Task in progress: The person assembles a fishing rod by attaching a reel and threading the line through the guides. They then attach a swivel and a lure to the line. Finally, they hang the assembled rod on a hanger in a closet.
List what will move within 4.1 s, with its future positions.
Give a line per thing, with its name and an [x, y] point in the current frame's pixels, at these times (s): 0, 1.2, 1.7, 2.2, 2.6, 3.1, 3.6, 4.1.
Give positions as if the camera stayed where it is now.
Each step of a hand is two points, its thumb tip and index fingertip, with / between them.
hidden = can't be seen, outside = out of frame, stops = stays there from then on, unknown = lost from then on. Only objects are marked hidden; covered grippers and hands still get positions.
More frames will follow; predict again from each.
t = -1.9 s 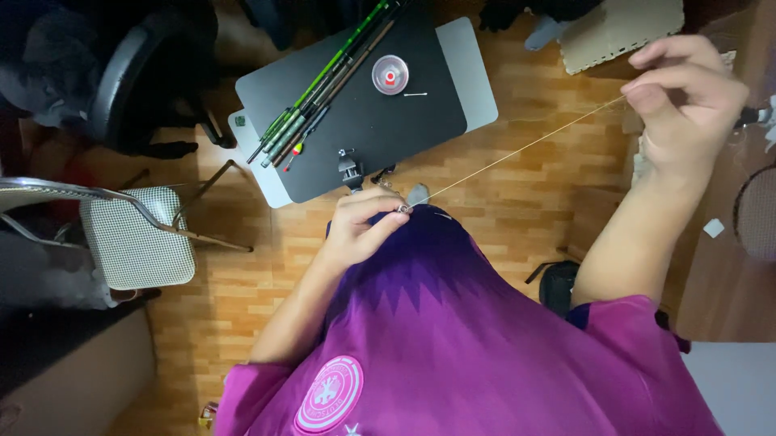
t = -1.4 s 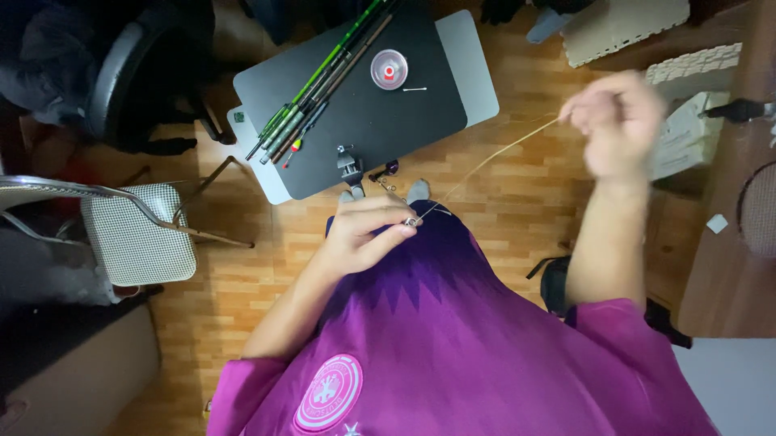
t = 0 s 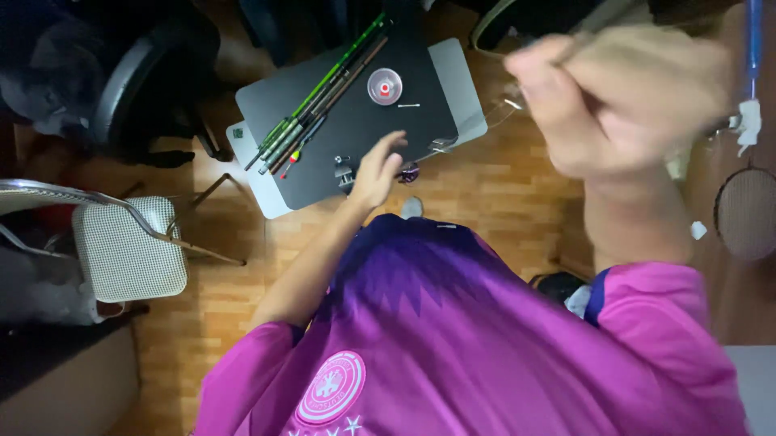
black fishing rod with purple reel: [467, 131] [504, 167] [406, 62] [446, 51] [473, 83] [459, 69] [405, 55] [421, 95]
thin fishing line: [497, 115] hidden hidden hidden [548, 75] [523, 57] [453, 36] [479, 82]
left hand: [396, 155]/[400, 135] [439, 178]/[441, 164] [368, 80]/[376, 52] [412, 49]/[425, 46] [461, 60]/[471, 66] [480, 29]/[489, 37] outside [363, 98]/[352, 79]

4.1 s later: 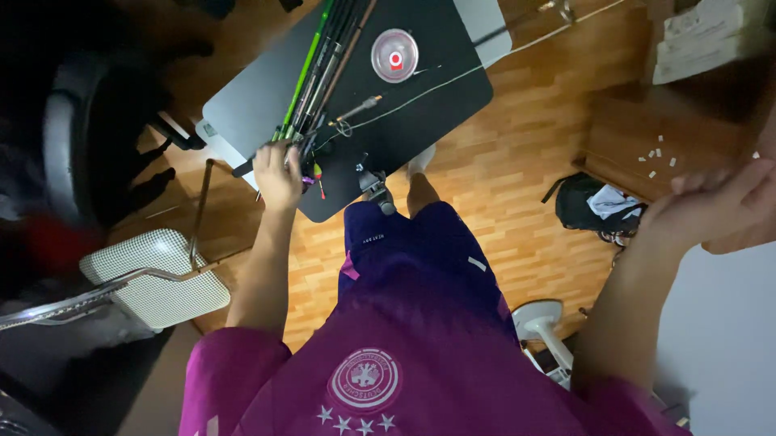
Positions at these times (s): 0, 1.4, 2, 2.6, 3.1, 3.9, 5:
black fishing rod with purple reel: [382, 96] [387, 78] [381, 69] [398, 51] [357, 47] stops
thin fishing line: [449, 82] [406, 84] [393, 80] [401, 66] [424, 8] [420, 78] [411, 60]
left hand: [304, 150]/[284, 132] [319, 124]/[312, 126] [334, 105]/[327, 103] [340, 94]/[331, 88] [352, 84]/[336, 69] [424, 105]/[426, 103] [416, 95]/[421, 100]
right hand: [766, 167]/[740, 167] [685, 175]/[674, 166] [658, 176]/[645, 165] [641, 111]/[633, 106] [533, 93]/[518, 93] [445, 65]/[433, 66] [455, 37]/[444, 39]

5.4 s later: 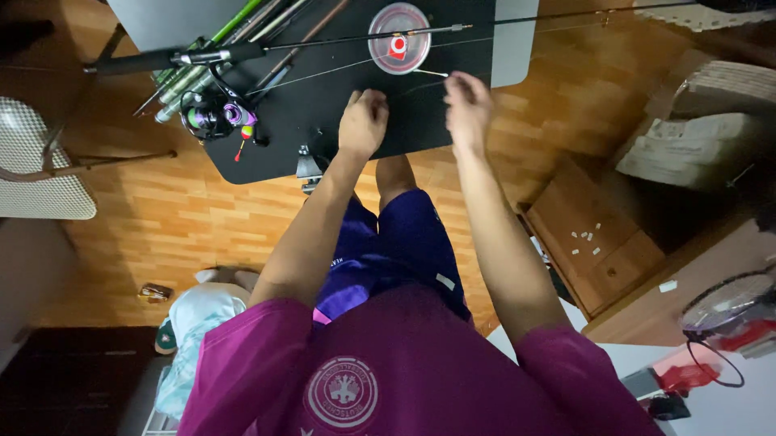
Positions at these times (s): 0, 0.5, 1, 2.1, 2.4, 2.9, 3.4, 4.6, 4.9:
thin fishing line: [418, 88] [359, 58] stops
small round metal bowl: [399, 40] [416, 43] [430, 112] [413, 151] [392, 141] [369, 136] [375, 126] [365, 94] [354, 85]
clear round lid with red valve: [399, 39] [417, 41] [430, 110] [426, 151] [479, 130] [430, 102] stops
small colorful fishing lure: hidden hidden hidden hidden [380, 134] [380, 134] [380, 134] [478, 120] [473, 121]
left hand: [383, 106]/[382, 97] [381, 112]/[376, 97] [382, 105]/[391, 101] [413, 118]/[426, 127] [379, 104]/[403, 113] [351, 102]/[381, 106] [352, 89]/[393, 94] [342, 98]/[339, 87] [344, 119]/[332, 112]
right hand: [459, 78]/[464, 72] [427, 62]/[428, 66] [443, 131]/[444, 135] [420, 163]/[441, 119] [475, 134]/[497, 91] [406, 109]/[444, 75] [382, 139]/[383, 114] [479, 118]/[470, 115] [465, 119]/[463, 113]

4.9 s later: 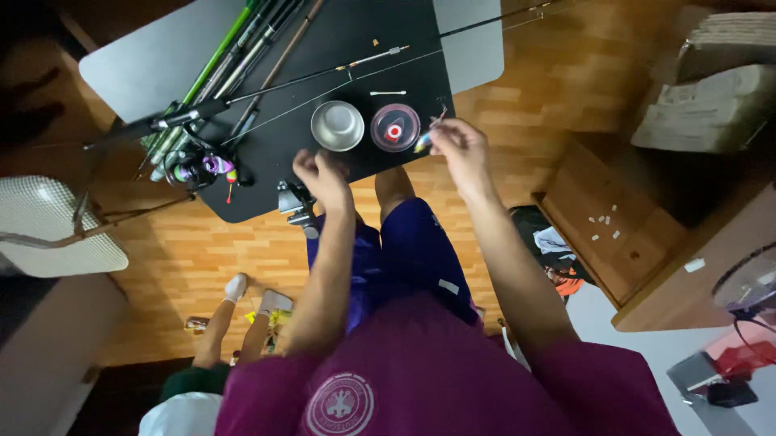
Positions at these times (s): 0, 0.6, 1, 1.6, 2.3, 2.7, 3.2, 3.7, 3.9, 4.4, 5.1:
thin fishing line: [321, 96] [321, 96] [321, 96] [416, 46] [597, 37] [536, 157] [506, 316] [493, 411] outside outside outside
small colorful fishing lure: [426, 139] [408, 109] [403, 82] [411, 77] [451, 111] [468, 163] [467, 297] [492, 428] outside outside outside
left hand: [322, 150]/[310, 146] [398, 118]/[405, 120] [386, 121]/[390, 125] [392, 133]/[394, 128] [417, 117]/[424, 117] [434, 129]/[430, 133] [427, 210]/[429, 199] [446, 259]/[452, 237] [454, 267]/[459, 239] [462, 272]/[467, 243] [459, 271]/[465, 260]
right hand: [432, 131]/[429, 126] [436, 109]/[428, 108] [489, 8]/[495, 8] outside [531, 72]/[529, 64] [489, 125]/[482, 115] [467, 214]/[480, 202] [472, 258]/[485, 251] [490, 276]/[505, 266] [483, 288]/[500, 280] [495, 302]/[513, 290]

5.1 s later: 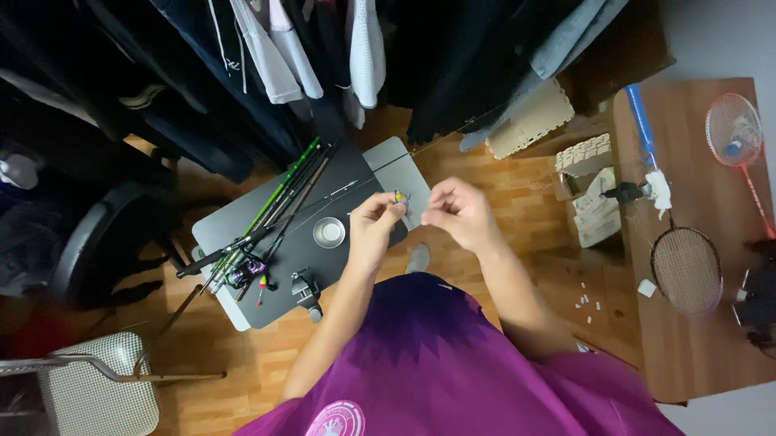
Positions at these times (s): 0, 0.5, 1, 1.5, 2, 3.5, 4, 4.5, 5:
small colorful fishing lure: [400, 199] [413, 207] [419, 214] [418, 203] [408, 203] [410, 208] [409, 209] [410, 213] [407, 220]
left hand: [400, 206]/[402, 200] [412, 220]/[397, 199] [422, 230]/[421, 216] [417, 220]/[415, 215] [411, 215]/[402, 196] [414, 218]/[407, 205] [413, 217]/[407, 205] [411, 220]/[408, 208] [411, 228]/[409, 211]
right hand: [426, 215]/[432, 202] [434, 216]/[444, 208] [427, 230]/[436, 216] [428, 223]/[426, 205] [430, 204]/[432, 200] [426, 202]/[431, 200] [423, 204]/[430, 203] [426, 211]/[425, 205] [417, 216]/[419, 213]

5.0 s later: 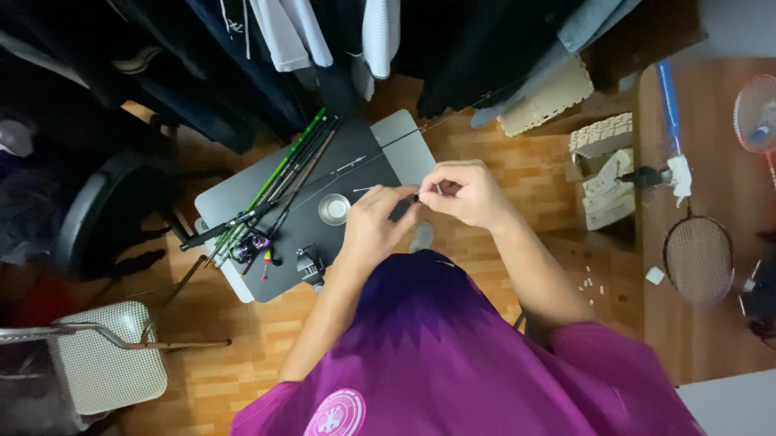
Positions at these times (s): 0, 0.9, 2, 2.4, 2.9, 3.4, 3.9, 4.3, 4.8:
thin fishing line: [418, 196] [407, 194] [414, 179] [412, 186] [417, 185] [414, 191] [422, 194] [412, 203] [411, 203]
small colorful fishing lure: [412, 200] [410, 211] [436, 186] [416, 196] [418, 197] hidden hidden hidden hidden
left hand: [416, 208]/[415, 190] [403, 193]/[397, 192] [392, 185]/[397, 190] [391, 182]/[398, 188] [409, 186]/[413, 192] [413, 201]/[410, 186] [411, 201]/[414, 201] [404, 198]/[409, 202] [406, 201]/[407, 203]
right hand: [423, 196]/[425, 193] [412, 197]/[412, 194] [426, 183]/[425, 174] [425, 187]/[422, 180] [428, 183]/[436, 174] [425, 188]/[430, 184] [430, 188]/[430, 175] [416, 211]/[412, 206] [412, 207]/[410, 211]

